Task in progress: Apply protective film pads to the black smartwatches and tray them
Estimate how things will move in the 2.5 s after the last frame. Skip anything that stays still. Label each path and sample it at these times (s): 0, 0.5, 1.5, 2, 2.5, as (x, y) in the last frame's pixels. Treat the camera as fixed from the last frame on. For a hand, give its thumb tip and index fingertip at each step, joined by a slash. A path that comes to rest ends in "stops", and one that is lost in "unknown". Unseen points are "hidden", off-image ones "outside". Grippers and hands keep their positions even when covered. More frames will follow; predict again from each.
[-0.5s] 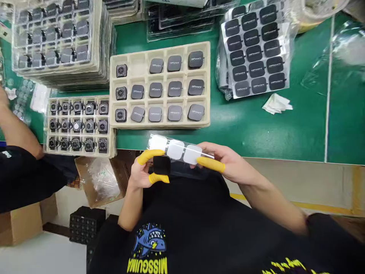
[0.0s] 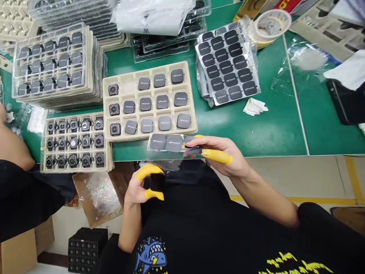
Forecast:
black smartwatch: (156, 183) (132, 183) (158, 181) stops
clear backing strip with film pads: (174, 146) (168, 156) (164, 164) (165, 168) (167, 170)
black protective film pad: (192, 145) (192, 145) (172, 158) (173, 163) (171, 161)
black protective film pad: (175, 142) (171, 154) hidden hidden hidden
left hand: (159, 203)/(158, 171) (134, 203)/(133, 169) (164, 207)/(162, 168) (165, 204)/(162, 168) (159, 211)/(163, 171)
right hand: (201, 152)/(186, 147) (184, 149)/(178, 134) (166, 162)/(171, 160) (165, 172)/(175, 173) (163, 169)/(170, 170)

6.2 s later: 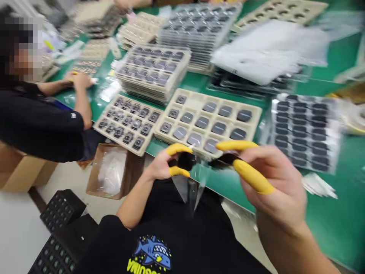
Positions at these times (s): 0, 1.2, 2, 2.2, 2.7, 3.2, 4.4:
clear backing strip with film pads: (196, 185) (197, 189) (197, 189) (197, 190) (197, 190) (196, 190) (201, 195)
black protective film pad: hidden (190, 162) (190, 163) (190, 163) (189, 163) (188, 164) (185, 169)
left hand: (190, 185)/(191, 155) (191, 187)/(192, 155) (190, 186)/(191, 154) (190, 186)/(191, 155) (190, 186)/(190, 155) (191, 185)/(190, 155) (192, 186)/(190, 163)

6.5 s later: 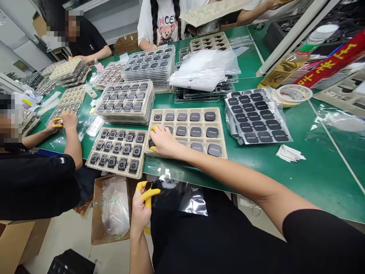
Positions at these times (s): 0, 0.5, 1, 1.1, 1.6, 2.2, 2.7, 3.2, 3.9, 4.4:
black smartwatch: (152, 142) (161, 178) (173, 180) (172, 181) (182, 184) (178, 188) (176, 187) (181, 189) (193, 180) (197, 186)
clear backing strip with film pads: (178, 194) (181, 183) (198, 173) (195, 172) (201, 171) (199, 175) (192, 189) (202, 184) (211, 173) (208, 173)
small white cleaning cloth: hidden hidden hidden hidden hidden hidden hidden hidden (291, 151) (199, 191)
left hand: (149, 193)/(156, 191) (160, 185)/(165, 180) (175, 187)/(174, 176) (173, 187)/(173, 177) (186, 189)/(180, 171) (187, 192)/(182, 178) (183, 192)/(175, 177) (188, 191)/(178, 177) (201, 194)/(193, 172) (205, 205)/(201, 178)
right hand: (152, 146)/(150, 140) (166, 176)/(168, 174) (173, 182)/(176, 180) (172, 184)/(176, 181) (186, 177)/(183, 174) (185, 184)/(184, 185) (315, 114)/(321, 114) (358, 98)/outside (285, 153)/(280, 149) (208, 198)/(197, 196)

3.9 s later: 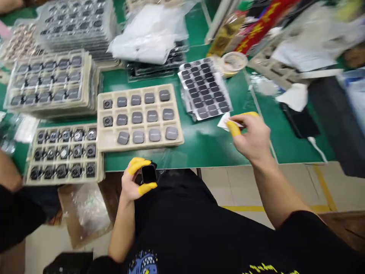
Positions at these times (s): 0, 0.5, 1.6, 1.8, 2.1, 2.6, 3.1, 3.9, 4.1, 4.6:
black smartwatch: (149, 174) (153, 179) (146, 182) (145, 181) (142, 180) stops
clear backing strip with film pads: (164, 161) (161, 163) (156, 166) (154, 162) (153, 164) (151, 161) (152, 165) stops
small white cleaning cloth: (225, 122) (154, 185) (148, 185) (145, 174) (158, 178) (145, 174) (147, 185) (153, 186) (147, 186) (151, 176)
left hand: (156, 186)/(149, 164) (161, 196)/(156, 170) (156, 196)/(154, 173) (155, 196)/(149, 169) (150, 197)/(145, 170) (150, 197)/(144, 170) (148, 198)/(144, 171) (145, 199)/(140, 171) (148, 200)/(143, 171) (145, 197)/(141, 170)
right hand: (221, 125)/(218, 121) (162, 189)/(153, 190) (154, 191)/(148, 196) (153, 180)/(148, 184) (163, 181)/(148, 185) (152, 178)/(144, 181) (155, 191)/(147, 193) (160, 188)/(151, 191) (153, 191)/(146, 192) (158, 175)/(147, 176)

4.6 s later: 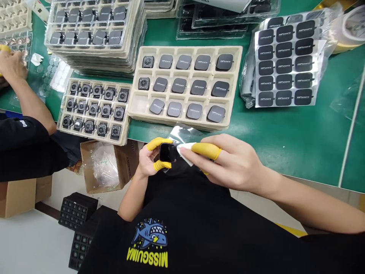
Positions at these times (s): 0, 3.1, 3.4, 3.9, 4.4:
black smartwatch: (167, 153) (167, 162) (166, 164) (165, 160) (170, 164)
clear backing strip with film pads: (185, 141) (181, 153) (179, 155) (179, 152) (187, 154)
left hand: (171, 170)/(170, 143) (170, 190)/(175, 156) (169, 188)/(176, 155) (168, 181)/(174, 152) (173, 183)/(179, 155)

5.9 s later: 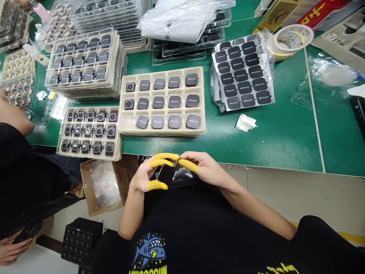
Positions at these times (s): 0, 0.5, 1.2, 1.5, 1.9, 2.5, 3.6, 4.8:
black smartwatch: (166, 174) (164, 173) (164, 171) (158, 164) (155, 161) (157, 167) (157, 168) (154, 166)
clear backing strip with film pads: (180, 174) (175, 180) (174, 181) (169, 178) (165, 173) (162, 177) (163, 176) (167, 167)
black protective film pad: (177, 163) (175, 164) (176, 164) (175, 165) (182, 163) (154, 167) (153, 169) (154, 166)
left hand: (165, 194)/(172, 167) (163, 191)/(170, 166) (165, 186)/(169, 162) (160, 177)/(161, 156) (160, 177)/(157, 152) (161, 185)/(160, 158) (161, 187)/(158, 158) (158, 186)/(156, 158)
right hand: (176, 164)/(175, 167) (176, 165)/(171, 173) (179, 162)/(177, 162) (182, 163)/(180, 167) (188, 163)/(189, 162) (155, 165)/(162, 166) (154, 167)/(161, 166) (155, 171)/(157, 158)

